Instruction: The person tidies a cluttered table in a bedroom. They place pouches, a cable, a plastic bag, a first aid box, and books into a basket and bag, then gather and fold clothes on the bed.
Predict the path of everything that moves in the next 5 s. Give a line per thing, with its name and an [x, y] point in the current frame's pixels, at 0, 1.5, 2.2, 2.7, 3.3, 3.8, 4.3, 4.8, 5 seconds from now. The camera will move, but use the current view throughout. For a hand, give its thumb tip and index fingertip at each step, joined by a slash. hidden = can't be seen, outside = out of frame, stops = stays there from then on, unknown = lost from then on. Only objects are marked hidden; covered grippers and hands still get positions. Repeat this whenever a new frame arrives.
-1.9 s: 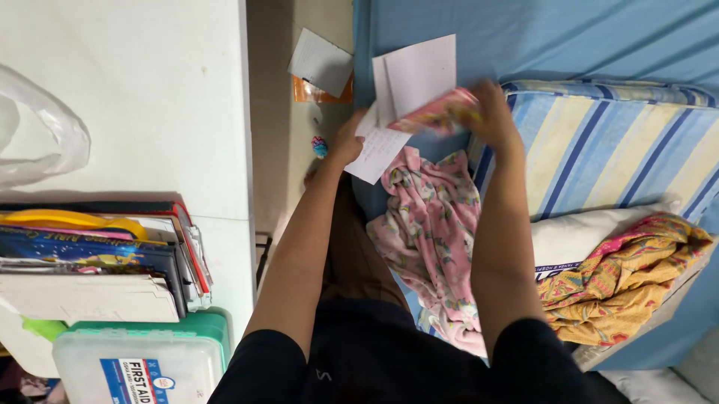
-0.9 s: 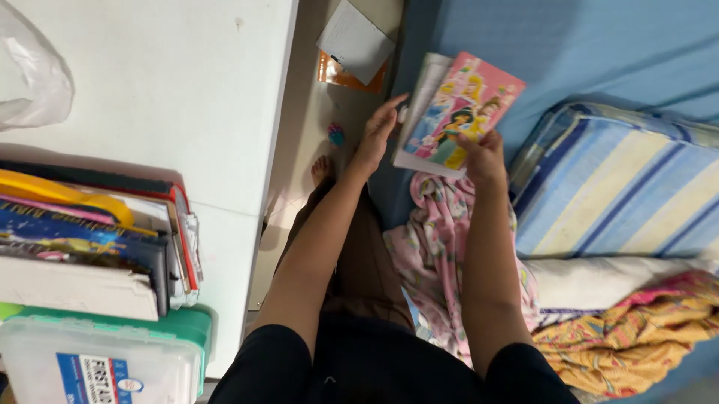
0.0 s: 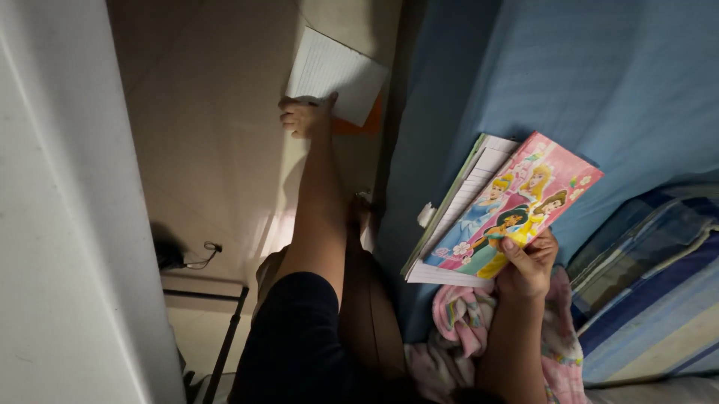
pink princess notebook: [515, 206] outside hidden hidden hidden outside outside outside outside
white lined notebook: [458, 202] [458, 384] hidden hidden hidden outside outside hidden hidden
orange-covered booklet: [339, 81] [380, 312] outside outside hidden hidden hidden hidden hidden
left hand: [336, 96]/[284, 109] [364, 355]/[347, 318] unknown
right hand: [508, 240]/[516, 220] outside/[569, 398] unknown

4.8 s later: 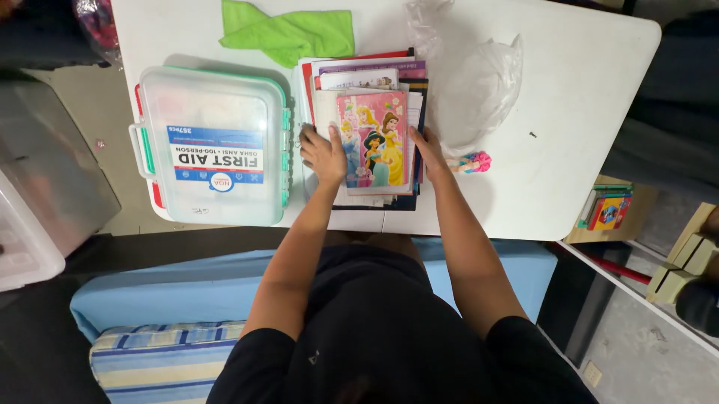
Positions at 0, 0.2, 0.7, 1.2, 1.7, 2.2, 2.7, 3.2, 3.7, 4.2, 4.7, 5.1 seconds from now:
pink princess notebook: [373, 139] [374, 140] [374, 157] [438, 224] [605, 262] [603, 213] [612, 215] stops
stack of books and folders: [362, 130] [361, 128] [366, 147] [431, 186] [586, 233] [591, 206] [601, 201] stops
bunch of small colorful books and boxes: [607, 210] [607, 210] [607, 210] [607, 210] [607, 210] [607, 210] [607, 210] [607, 210] [611, 205] stops
left hand: [332, 126]/[302, 124] [322, 127]/[294, 130] [331, 153]/[306, 133] [390, 200]/[377, 165] [586, 235]/[577, 191] [584, 196]/[576, 156] [615, 214]/[616, 177] [612, 195]/[600, 164] [603, 187]/[593, 163] [603, 190]/[591, 166] [598, 191]/[586, 164] [643, 195]/[650, 164]
right hand: [409, 127]/[409, 124] [409, 131]/[410, 126] [402, 162]/[416, 141] [462, 230]/[470, 199] [579, 268]/[570, 245] [580, 232]/[585, 232] [621, 226]/[611, 235] [619, 203]/[614, 206] [620, 204]/[608, 204] [613, 204]/[605, 205] [625, 190]/[615, 194] [628, 193]/[614, 191]

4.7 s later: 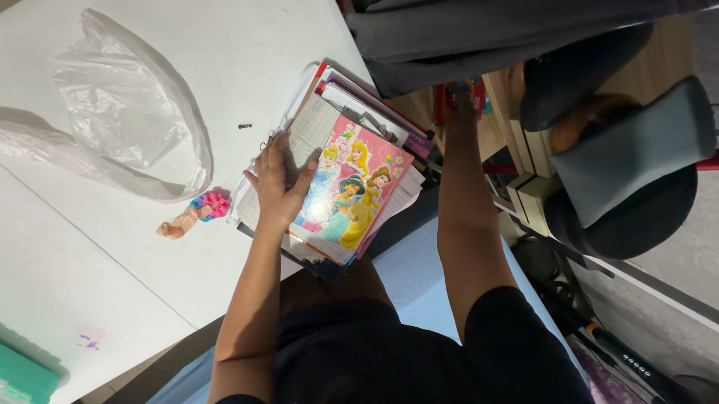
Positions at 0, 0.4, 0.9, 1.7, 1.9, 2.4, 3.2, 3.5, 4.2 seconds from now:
pink princess notebook: [351, 184] [351, 184] [351, 184] [351, 184] [351, 184] [351, 184] [378, 141] [408, 164] hidden
stack of books and folders: [333, 168] [333, 168] [333, 168] [333, 168] [333, 168] [333, 168] [341, 176] [366, 193] [419, 185]
bunch of small colorful books and boxes: [461, 99] [460, 103] [461, 133] [479, 171] [474, 181] [452, 226] [351, 212] [385, 235] [482, 197]
left hand: [318, 166]/[287, 137] [348, 144]/[314, 99] [343, 152]/[322, 119] [493, 157]/[467, 128] [506, 159]/[492, 127] [418, 230]/[399, 177] [296, 160]/[284, 135] [337, 187]/[323, 148] [459, 147]/[435, 87]
right hand: [457, 85]/[461, 92] [465, 86]/[459, 89] [466, 138]/[456, 131] [465, 180]/[453, 170] [476, 191]/[463, 175] [437, 255]/[439, 218] [388, 227]/[395, 202] [412, 246]/[416, 218] [490, 219]/[469, 193]

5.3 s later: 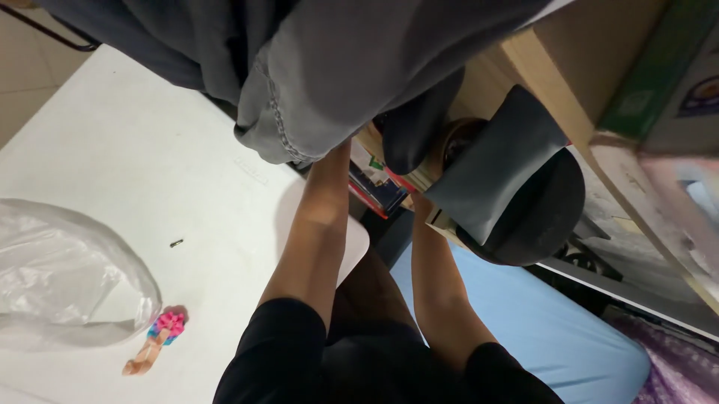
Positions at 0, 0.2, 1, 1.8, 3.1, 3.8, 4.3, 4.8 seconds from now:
bunch of small colorful books and boxes: [402, 180] hidden hidden [388, 158] stops
pink and blue hair accessory: [160, 337] [160, 337] [160, 337] [151, 352] [440, 302] [545, 216] stops
left hand: [366, 102]/[337, 67] [370, 100]/[345, 67] [397, 134]/[387, 105] outside [432, 358]/[429, 322] [402, 293]/[407, 260] outside outside
right hand: [437, 163]/[431, 156] [442, 155]/[438, 149] [420, 161]/[425, 156] [159, 374]/[123, 379] [453, 369]/[473, 344] [433, 298]/[468, 281] outside outside

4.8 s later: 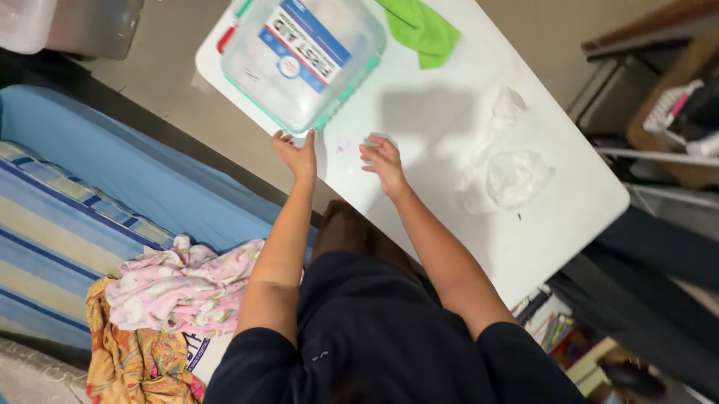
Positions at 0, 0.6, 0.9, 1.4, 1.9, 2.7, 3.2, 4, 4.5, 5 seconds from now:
first aid box: [303, 50] [321, 53] [350, 108] [515, 212] outside outside hidden hidden hidden hidden
white folding table: [416, 140] [416, 140] [416, 140] [416, 140] [416, 140] [416, 140] [416, 140] [429, 123] [436, 102] [448, 67]
left hand: [313, 133]/[285, 130] [327, 126]/[314, 132] [313, 164]/[303, 160] [444, 233]/[438, 195] outside outside unknown
right hand: [364, 148]/[370, 140] [337, 100]/[347, 90] [378, 144]/[383, 126] [530, 286]/[536, 259] outside outside outside [473, 268]/[460, 261] [479, 244]/[468, 243] [512, 197]/[497, 199]

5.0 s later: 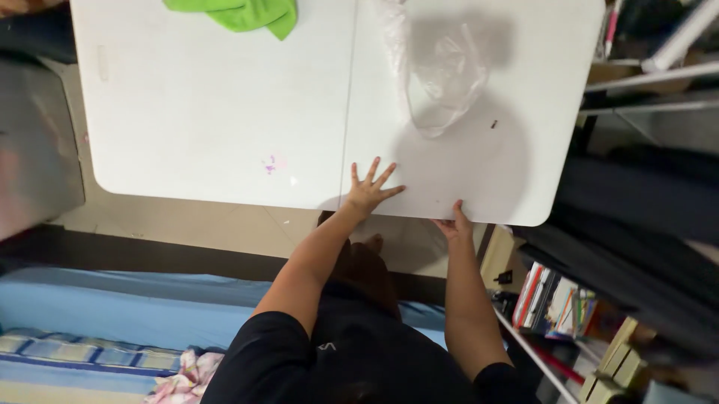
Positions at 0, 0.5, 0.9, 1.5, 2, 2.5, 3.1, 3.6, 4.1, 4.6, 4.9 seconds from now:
white folding table: [343, 90] [348, 78] [170, 34] [170, 34] [170, 34] [170, 34] [170, 34] [170, 34] hidden hidden hidden
left hand: [368, 200]/[404, 188] [360, 196]/[376, 176] [283, 240]/[277, 221] [100, 318]/[87, 309] outside outside outside outside outside outside outside
right hand: [459, 196]/[450, 199] [456, 180]/[456, 184] [325, 198]/[328, 183] [97, 307]/[84, 304] outside outside outside outside outside outside outside

